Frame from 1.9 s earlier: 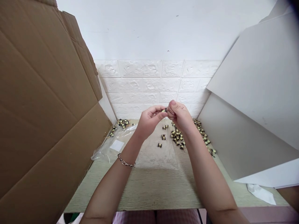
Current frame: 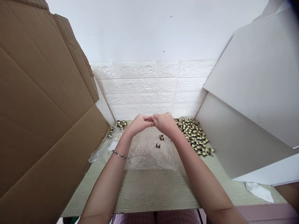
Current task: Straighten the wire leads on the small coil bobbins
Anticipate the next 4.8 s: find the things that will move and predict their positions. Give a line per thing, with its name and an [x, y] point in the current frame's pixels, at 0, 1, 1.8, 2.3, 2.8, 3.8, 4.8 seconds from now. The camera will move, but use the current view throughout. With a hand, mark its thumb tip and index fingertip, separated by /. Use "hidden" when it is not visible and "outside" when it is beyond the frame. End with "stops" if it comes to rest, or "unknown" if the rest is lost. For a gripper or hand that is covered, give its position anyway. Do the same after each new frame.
small yellow and black coil bobbin: hidden [152, 113] [155, 110] [157, 111] [162, 115] [159, 109] hidden
left hand: [157, 124]/[156, 126] [154, 114]/[152, 118] [160, 112]/[157, 107] [161, 113]/[159, 108] [165, 119]/[165, 113] [158, 108]/[160, 109] [166, 126]/[163, 127]
right hand: [152, 117]/[154, 123] [154, 112]/[157, 118] [164, 101]/[166, 115] [166, 100]/[169, 114] [166, 105]/[176, 115] [162, 101]/[166, 115] [156, 113]/[162, 123]

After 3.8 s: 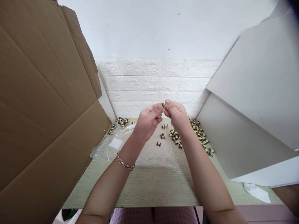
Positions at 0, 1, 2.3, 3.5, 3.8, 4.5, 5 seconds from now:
small yellow and black coil bobbin: [163, 106] hidden [160, 107] [163, 107] [165, 107] [154, 104] [159, 107]
left hand: [163, 105]/[164, 107] [169, 124]/[166, 125] [163, 109]/[162, 105] [167, 110]/[166, 104] [165, 107]/[167, 105] [151, 99]/[157, 103] [157, 104]/[161, 109]
right hand: [167, 99]/[170, 113] [160, 111]/[165, 121] [165, 103]/[168, 114] [170, 101]/[174, 116] [168, 101]/[171, 115] [178, 96]/[176, 108] [166, 105]/[163, 106]

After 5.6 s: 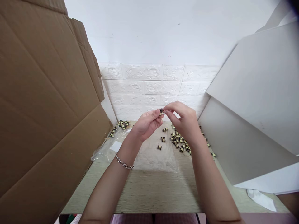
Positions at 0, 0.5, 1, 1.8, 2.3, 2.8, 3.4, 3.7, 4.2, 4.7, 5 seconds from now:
left hand: [160, 109]/[162, 115] [156, 107]/[160, 110] [161, 111]/[163, 110] [162, 113]/[164, 111] [156, 109]/[158, 109] [157, 110]/[157, 107] [158, 109]/[158, 107] [158, 108]/[160, 108] [157, 109]/[160, 112] [160, 111]/[163, 112] [160, 110]/[163, 113]
right hand: [166, 111]/[163, 112] [164, 108]/[162, 110] [162, 112]/[161, 115] [164, 112]/[164, 114] [165, 111]/[165, 112] [163, 113]/[160, 113] [164, 115]/[163, 118] [165, 117]/[163, 119] [167, 111]/[165, 109] [168, 111]/[166, 113] [169, 112]/[168, 114]

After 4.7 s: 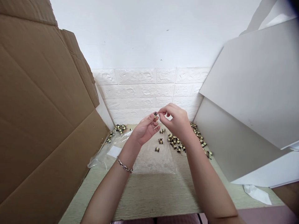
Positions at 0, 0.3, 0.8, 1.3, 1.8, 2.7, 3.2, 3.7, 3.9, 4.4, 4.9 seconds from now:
left hand: [154, 114]/[157, 115] [153, 113]/[157, 116] [160, 120]/[159, 116] [158, 120]/[156, 118] [151, 117]/[150, 117] [156, 116]/[155, 111] [153, 113]/[157, 116] [155, 113]/[157, 116] [154, 112]/[156, 115] [153, 112]/[154, 115] [159, 118]/[161, 114]
right hand: [161, 114]/[159, 116] [163, 115]/[161, 117] [166, 116]/[163, 118] [161, 116]/[159, 118] [154, 115]/[152, 118] [160, 112]/[159, 113] [161, 114]/[160, 116] [160, 115]/[159, 117] [160, 114]/[159, 115] [159, 113]/[156, 112] [160, 111]/[160, 116]

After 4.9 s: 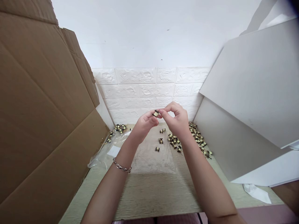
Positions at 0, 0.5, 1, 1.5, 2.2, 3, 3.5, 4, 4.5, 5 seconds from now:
left hand: [160, 118]/[162, 113] [159, 117]/[156, 109] [155, 119]/[154, 111] [156, 118]/[155, 111] [156, 115]/[155, 110] [154, 111]/[156, 115] [153, 111]/[156, 115] [153, 111]/[157, 115] [160, 120]/[160, 115] [160, 120]/[160, 117]

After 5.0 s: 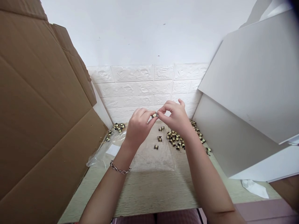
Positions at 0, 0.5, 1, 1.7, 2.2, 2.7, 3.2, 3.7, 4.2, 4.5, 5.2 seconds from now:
small yellow and black coil bobbin: [154, 115] [151, 113] [150, 112] [152, 111] [150, 111] [151, 111] [150, 114] [151, 115] [146, 109] stops
left hand: [157, 118]/[157, 114] [155, 117]/[154, 112] [155, 114]/[154, 110] [151, 109]/[154, 111] [148, 109]/[153, 113] [148, 108]/[154, 111] [154, 117]/[153, 112] [154, 118]/[154, 115] [149, 110]/[146, 107] [141, 103]/[147, 107] [151, 111]/[145, 105]
right hand: [159, 112]/[160, 116] [156, 112]/[156, 116] [157, 111]/[156, 113] [154, 110]/[154, 112] [154, 111]/[152, 113] [154, 110]/[153, 110] [157, 112]/[157, 114] [156, 113]/[155, 115] [193, 105]/[188, 108] [187, 99]/[185, 97] [156, 110]/[158, 112]

